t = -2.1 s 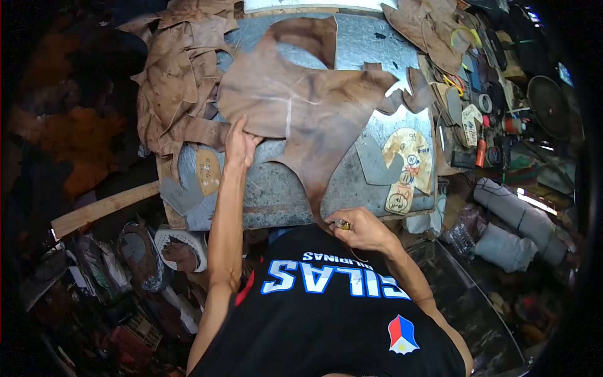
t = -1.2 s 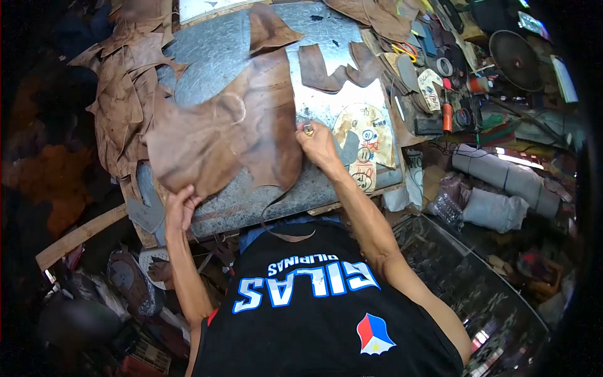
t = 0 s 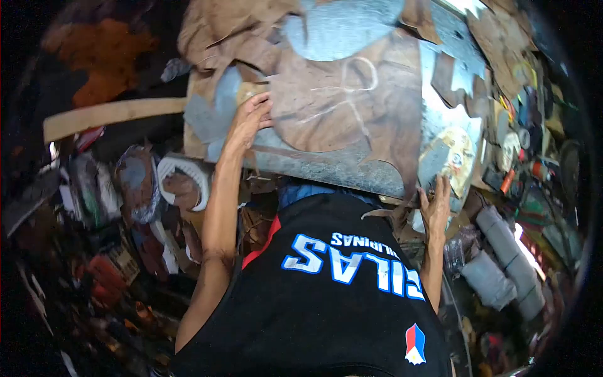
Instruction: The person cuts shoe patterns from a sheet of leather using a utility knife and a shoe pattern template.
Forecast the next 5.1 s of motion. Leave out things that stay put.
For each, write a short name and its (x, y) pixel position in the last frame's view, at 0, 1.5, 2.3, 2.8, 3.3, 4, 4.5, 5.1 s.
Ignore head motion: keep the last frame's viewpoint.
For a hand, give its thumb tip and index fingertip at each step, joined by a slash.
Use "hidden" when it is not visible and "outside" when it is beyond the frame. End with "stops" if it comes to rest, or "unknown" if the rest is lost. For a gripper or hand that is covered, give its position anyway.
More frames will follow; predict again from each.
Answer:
large brown leather sheet with chalk marks: (349, 102) (373, 114) (466, 77) (403, 97) (406, 90) (411, 98) (404, 86) (404, 86)
metal utility knife: (421, 191) (420, 218) (445, 224) (448, 219) (438, 174) (453, 211) (431, 149) (403, 163)
grey curved shoe pattern template: (432, 165) (407, 186) (463, 192) (455, 177) (405, 152) (429, 182) (391, 131) (374, 132)
left hand: (271, 103)/(274, 96) (411, 87)/(428, 85) (404, 2)/(400, 11) (344, 122)/(341, 124) (347, 137)/(341, 144) (403, 97)/(399, 66) (356, 159)/(360, 140) (348, 145)/(354, 115)
right hand: (421, 188)/(438, 173) (413, 212)/(413, 211) (456, 213)/(457, 209) (458, 204)/(459, 198) (430, 163)/(430, 157) (451, 198)/(451, 194) (422, 140)/(419, 133) (396, 158)/(403, 144)

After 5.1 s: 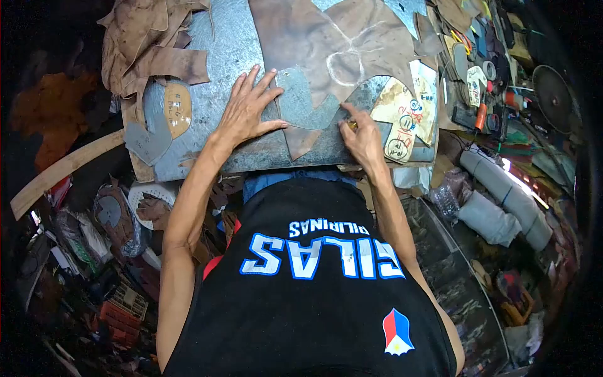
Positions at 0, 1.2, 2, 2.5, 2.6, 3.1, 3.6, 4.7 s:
metal utility knife: (351, 124) (338, 137) (343, 137) (349, 139) (350, 140) (363, 69) (327, 77) hidden
grey curved shoe pattern template: (303, 102) (300, 104) (299, 105) (301, 104) (302, 106) (323, 96) (306, 98) (310, 107)
right hand: (342, 122)/(346, 105) (334, 136)/(338, 111) (336, 134)/(338, 109) (338, 121)/(337, 110) (337, 122)/(337, 110) (351, 76)/(343, 65) (326, 81)/(315, 66) (342, 114)/(338, 99)

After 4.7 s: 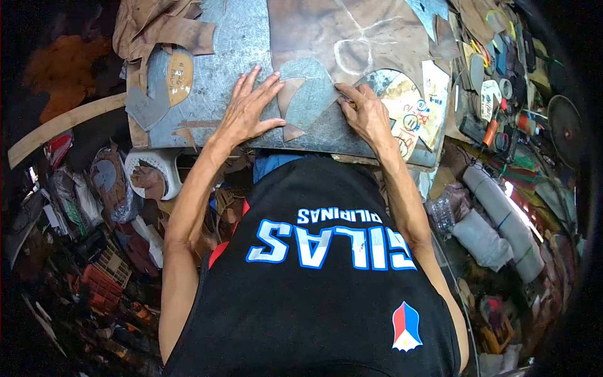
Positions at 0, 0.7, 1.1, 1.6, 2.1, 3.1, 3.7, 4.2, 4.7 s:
metal utility knife: hidden (345, 100) (347, 101) (346, 100) (344, 98) (325, 102) (287, 78) (290, 75) (291, 75)
grey curved shoe pattern template: (311, 90) (311, 91) (313, 91) (316, 91) (315, 90) (306, 103) (295, 111) stops
left hand: (282, 124)/(283, 81) (283, 121)/(285, 81) (287, 119)/(298, 85) (297, 119)/(301, 84) (295, 117)/(298, 87) (334, 83)/(313, 73) (358, 52)/(324, 43) (361, 53)/(325, 43) (359, 59)/(329, 49)
right hand: (342, 101)/(341, 86) (347, 102)/(342, 87) (348, 104)/(342, 87) (347, 104)/(344, 88) (345, 101)/(343, 88) (341, 119)/(330, 99) (307, 89)/(299, 79) (307, 87)/(298, 79) (314, 84)/(303, 77)

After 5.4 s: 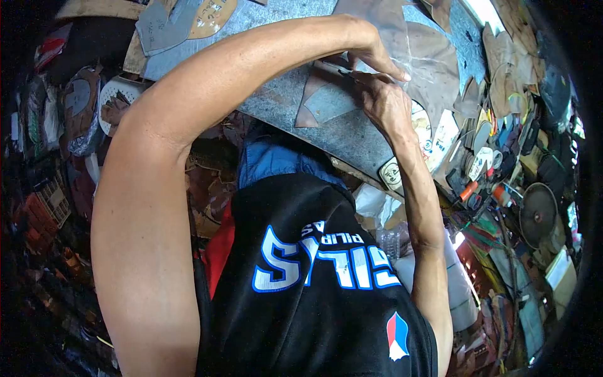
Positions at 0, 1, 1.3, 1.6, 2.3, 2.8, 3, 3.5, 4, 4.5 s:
metal utility knife: (349, 74) (355, 90) (352, 84) (346, 85) (321, 92) (310, 100) (298, 114) (311, 117) (310, 117) (319, 123)
grey curved shoe pattern template: (330, 99) (333, 98) (337, 93) (358, 80) (348, 91) stops
left hand: (410, 87)/(388, 70) (346, 69)/(360, 58) (326, 70)/(361, 63) (326, 66)/(360, 66) (320, 75)/(359, 67) (326, 87)/(358, 71) (325, 88)/(355, 73) (315, 93)/(344, 78) (312, 95)/(347, 77) (309, 95)/(348, 78)
right hand: (366, 91)/(357, 77) (360, 96)/(358, 86) (350, 96)/(353, 90) (343, 88)/(347, 90) (317, 96)/(319, 99) (307, 108)/(314, 108) (291, 127)/(301, 121) (318, 130)/(320, 119) (318, 129)/(315, 114) (328, 137)/(325, 124)

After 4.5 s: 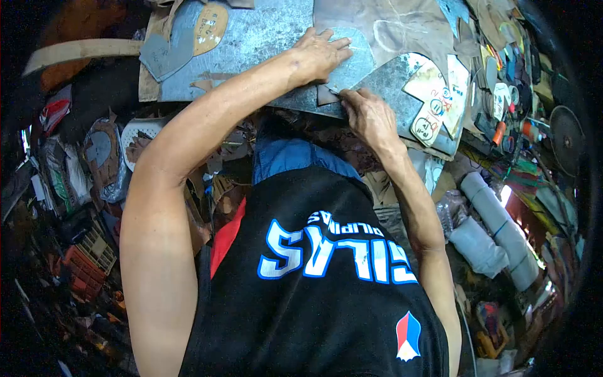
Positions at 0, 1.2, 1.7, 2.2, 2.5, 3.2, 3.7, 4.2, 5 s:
metal utility knife: (338, 95) (367, 193) (352, 34) (326, 31) (324, 32) (324, 29) (328, 24) (331, 22) (353, 25)
grey curved shoe pattern template: (353, 62) (360, 60) (351, 44) stops
left hand: (321, 75)/(350, 49) (336, 77)/(344, 58) (344, 70)/(341, 55) (343, 68)/(340, 57) (343, 68)/(340, 57) (343, 68)/(341, 60) (343, 69)/(342, 59) (341, 68)/(342, 58) (340, 71)/(346, 54)
right hand: (351, 105)/(344, 94) (361, 203)/(370, 186) (366, 36)/(357, 26) (336, 27)/(327, 26) (333, 27)/(321, 27) (330, 21)/(324, 24) (339, 18)/(328, 19) (339, 16)/(329, 18) (363, 24)/(356, 22)

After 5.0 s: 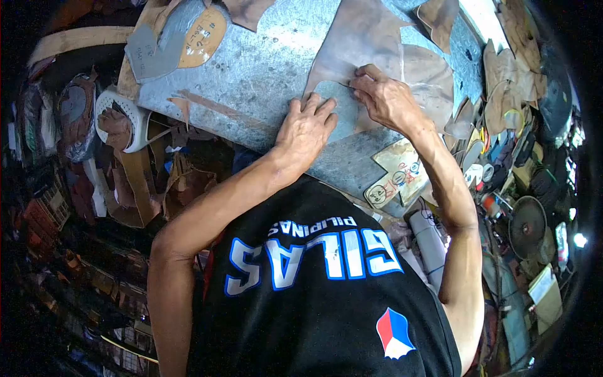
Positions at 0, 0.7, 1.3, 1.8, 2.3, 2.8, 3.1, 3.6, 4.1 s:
large brown leather sheet with chalk marks: (379, 57) (379, 57) (379, 57) (379, 57) (379, 57) (384, 73) (392, 73) (352, 88) (352, 88)
metal utility knife: (351, 88) (363, 100) (361, 134) (361, 160) (363, 141) (348, 212) (353, 217) (376, 226) (390, 210)
grey curved shoe pattern template: (343, 107) (344, 111) (346, 113) (344, 122) (331, 125) (355, 175) (367, 185) (391, 207) (404, 185)
curved brown leather shoe piece: hidden hidden hidden hidden hidden hidden (335, 176) (391, 191) (440, 166)
left hand: (317, 132)/(331, 114) (314, 131)/(334, 114) (314, 133)/(337, 115) (327, 132)/(349, 106) (311, 135)/(343, 84) (334, 59)/(330, 34) (345, 75)/(341, 61) (296, 81)/(293, 63) (433, 162)/(422, 170)
right hand: (362, 92)/(356, 85) (372, 107)/(369, 99) (363, 138)/(365, 130) (356, 160)/(369, 151) (352, 137)/(369, 132) (365, 198)/(366, 198) (372, 209)/(374, 208) (396, 223)/(397, 218) (407, 205)/(408, 203)

